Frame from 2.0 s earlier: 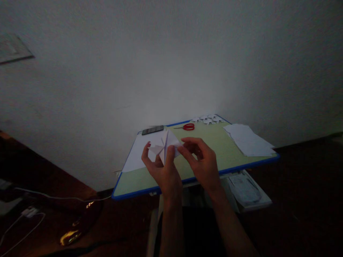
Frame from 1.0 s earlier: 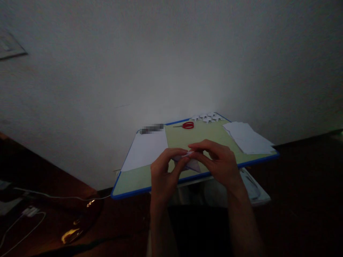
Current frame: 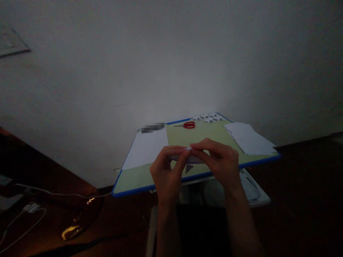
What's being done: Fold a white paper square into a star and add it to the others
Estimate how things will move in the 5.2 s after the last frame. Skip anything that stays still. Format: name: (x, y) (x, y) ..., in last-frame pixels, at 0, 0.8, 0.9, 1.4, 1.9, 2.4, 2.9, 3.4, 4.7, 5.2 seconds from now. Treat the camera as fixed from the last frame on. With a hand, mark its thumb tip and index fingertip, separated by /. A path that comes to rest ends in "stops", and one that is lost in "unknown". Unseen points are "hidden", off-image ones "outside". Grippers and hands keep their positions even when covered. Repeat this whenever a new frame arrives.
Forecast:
left hand: (188, 151)/(185, 154) (191, 153)/(189, 154) (190, 156)/(190, 153) (193, 155)/(184, 151) (192, 154)/(186, 151) (191, 155)/(186, 151) (191, 157)/(192, 159) (191, 155)/(192, 158) (193, 156)/(186, 142) (192, 155)/(186, 143)
right hand: (191, 152)/(190, 148) (193, 150)/(194, 147) (195, 149)/(195, 147) (195, 151)/(196, 150) (195, 151)/(194, 149) (194, 150)/(193, 148) (196, 150)/(196, 148) (197, 148)/(196, 147) (194, 145)/(194, 143) (194, 146)/(193, 143)

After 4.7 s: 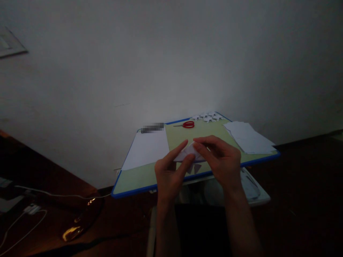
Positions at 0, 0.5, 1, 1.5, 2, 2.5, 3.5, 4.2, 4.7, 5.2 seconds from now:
folded white paper: (191, 154) (191, 154) (192, 155) (192, 155) (190, 154) (186, 151) (189, 154) (192, 162) (192, 164) (188, 161)
left hand: (194, 156)/(186, 142) (192, 155)/(186, 143) (193, 153)/(192, 152) (187, 150)/(189, 154) (193, 154)/(190, 155) (188, 153)/(184, 151) (183, 150)/(182, 144) (187, 153)/(186, 153) (188, 157)/(190, 159) (181, 150)/(180, 152)
right hand: (194, 145)/(194, 143) (194, 146)/(193, 143) (196, 145)/(195, 143) (194, 146)/(194, 145) (192, 146)/(190, 143) (190, 152)/(188, 144) (193, 148)/(188, 145) (194, 155)/(186, 152) (192, 155)/(194, 159) (188, 152)/(186, 142)

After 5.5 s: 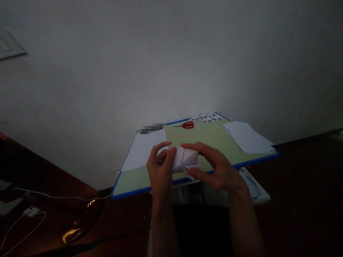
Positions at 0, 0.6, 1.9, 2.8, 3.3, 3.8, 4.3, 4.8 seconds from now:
folded white paper: (184, 159) (186, 163) (193, 149) (192, 151) (193, 155) (192, 152) (196, 152) (193, 152)
left hand: (176, 147)/(170, 143) (180, 149)/(188, 153) (199, 160)/(196, 158) (190, 156)/(187, 153) (188, 158)/(190, 159) (189, 155)/(188, 155) (197, 164)/(193, 157) (190, 160)/(188, 158)
right hand: (187, 172)/(181, 147) (188, 169)/(189, 165) (194, 147)/(197, 149) (191, 148)/(192, 152) (189, 152)/(192, 156) (190, 149)/(193, 151) (199, 147)/(198, 151) (192, 159)/(191, 147)

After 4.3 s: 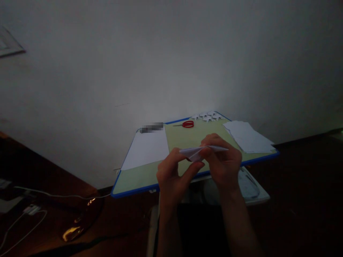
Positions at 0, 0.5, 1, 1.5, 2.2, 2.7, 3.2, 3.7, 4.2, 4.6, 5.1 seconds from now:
folded white paper: (199, 152) (195, 153) (199, 153) (190, 147) (184, 148) (180, 143) (181, 140) (182, 143) (184, 147) (184, 148) (186, 152)
left hand: (199, 164)/(196, 157) (192, 160)/(190, 158) (193, 161)/(192, 161) (191, 155)/(187, 156) (186, 151)/(184, 149) (181, 148)/(176, 138) (182, 147)/(179, 139) (187, 150)/(183, 144) (188, 150)/(184, 146) (190, 152)/(181, 143) (191, 153)/(183, 144)
right hand: (202, 148)/(200, 151) (195, 159)/(193, 148) (197, 160)/(198, 157) (190, 148)/(194, 151) (199, 142)/(194, 153) (194, 146)/(189, 142) (193, 145)/(189, 140) (192, 149)/(192, 131) (195, 145)/(195, 142) (195, 146)/(198, 145) (194, 149)/(194, 147)

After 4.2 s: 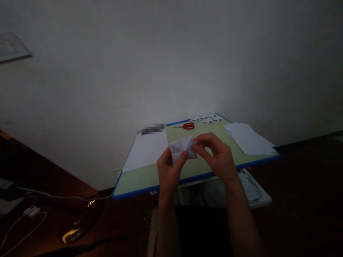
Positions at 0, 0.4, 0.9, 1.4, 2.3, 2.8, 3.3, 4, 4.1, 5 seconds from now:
folded white paper: (183, 148) (184, 149) (185, 153) (185, 153) (184, 147) (186, 151) (187, 160) (190, 161) stops
left hand: (188, 151)/(184, 147) (190, 153)/(181, 144) (191, 154)/(183, 145) (191, 155)/(181, 145) (192, 151)/(182, 140) (193, 154)/(184, 143) (193, 155)/(189, 148) (194, 155)/(191, 149) (194, 156)/(192, 149) (195, 157)/(192, 150)
right hand: (194, 146)/(194, 143) (195, 147)/(197, 146) (194, 150)/(194, 148) (196, 154)/(192, 156) (192, 141)/(197, 139) (194, 148)/(192, 146) (193, 153)/(186, 151) (193, 151)/(191, 150) (194, 151)/(191, 149) (195, 150)/(193, 147)

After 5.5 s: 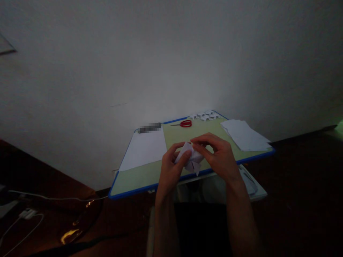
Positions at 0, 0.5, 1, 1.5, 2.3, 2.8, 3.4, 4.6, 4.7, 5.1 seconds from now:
folded white paper: (189, 157) (189, 157) (187, 156) (188, 157) (186, 145) (182, 153) (188, 155) stops
left hand: (193, 151)/(190, 146) (194, 152)/(187, 146) (194, 151)/(182, 144) (194, 152)/(181, 146) (191, 154)/(183, 146) (187, 152)/(182, 145) (195, 157)/(182, 142) (199, 159)/(193, 155) (198, 157)/(193, 154) (198, 156)/(192, 152)
right hand: (194, 145)/(191, 144) (197, 140)/(192, 137) (189, 147)/(190, 150) (191, 146)/(192, 151) (193, 142)/(194, 146) (192, 147)/(193, 138) (200, 153)/(193, 148) (197, 151)/(198, 151) (196, 151)/(198, 149) (196, 149)/(197, 149)

